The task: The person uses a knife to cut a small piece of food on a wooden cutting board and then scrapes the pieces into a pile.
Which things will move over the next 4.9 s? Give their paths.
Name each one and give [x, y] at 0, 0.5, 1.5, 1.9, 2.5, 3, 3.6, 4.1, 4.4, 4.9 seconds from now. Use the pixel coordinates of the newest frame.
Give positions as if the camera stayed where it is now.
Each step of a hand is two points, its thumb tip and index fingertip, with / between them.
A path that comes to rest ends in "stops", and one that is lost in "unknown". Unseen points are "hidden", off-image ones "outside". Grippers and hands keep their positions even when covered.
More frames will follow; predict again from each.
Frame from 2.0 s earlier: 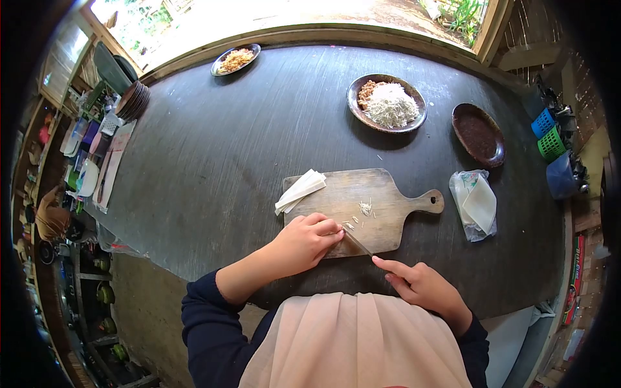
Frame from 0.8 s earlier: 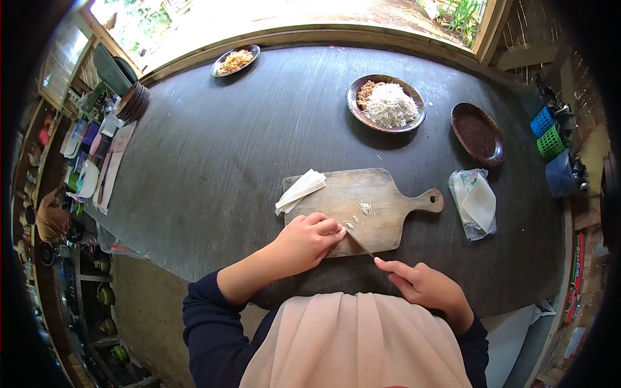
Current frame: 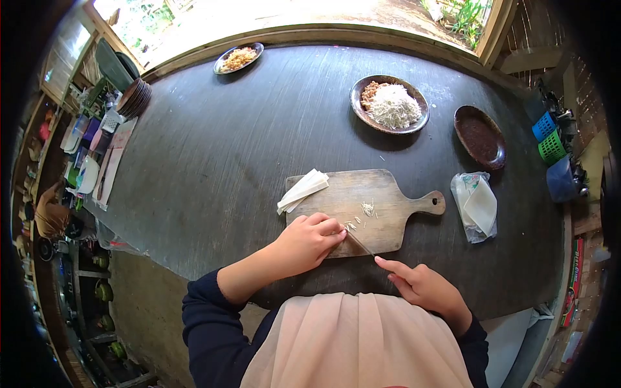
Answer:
small kitchen knife: [366, 248] [365, 249] [368, 251] [366, 248] [363, 247] [368, 252] [367, 243] [367, 243] [369, 239] [372, 236]
left hand: [329, 249]/[345, 235] [328, 248]/[345, 235] [329, 247]/[347, 235] [328, 248]/[346, 235] [329, 247]/[344, 235] [331, 247]/[346, 235] [341, 243]/[345, 235] [333, 269]/[341, 241] [326, 279]/[342, 240] [344, 275]/[345, 234]

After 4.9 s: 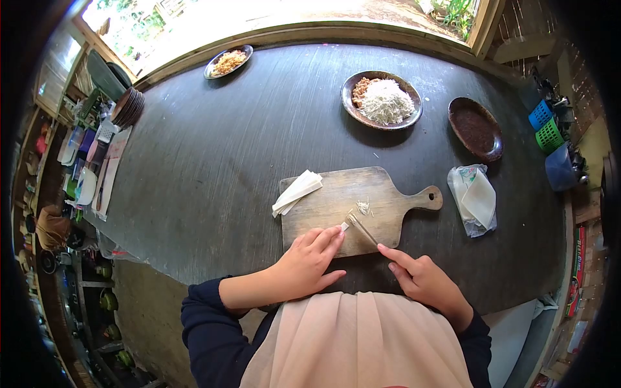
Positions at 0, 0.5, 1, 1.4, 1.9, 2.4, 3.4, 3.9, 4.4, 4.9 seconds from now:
left hand: [341, 275]/[341, 234] [342, 268]/[342, 236] [342, 269]/[342, 235] [341, 268]/[342, 235] [336, 262]/[341, 234] [322, 260]/[341, 236] [328, 250]/[347, 232] stops

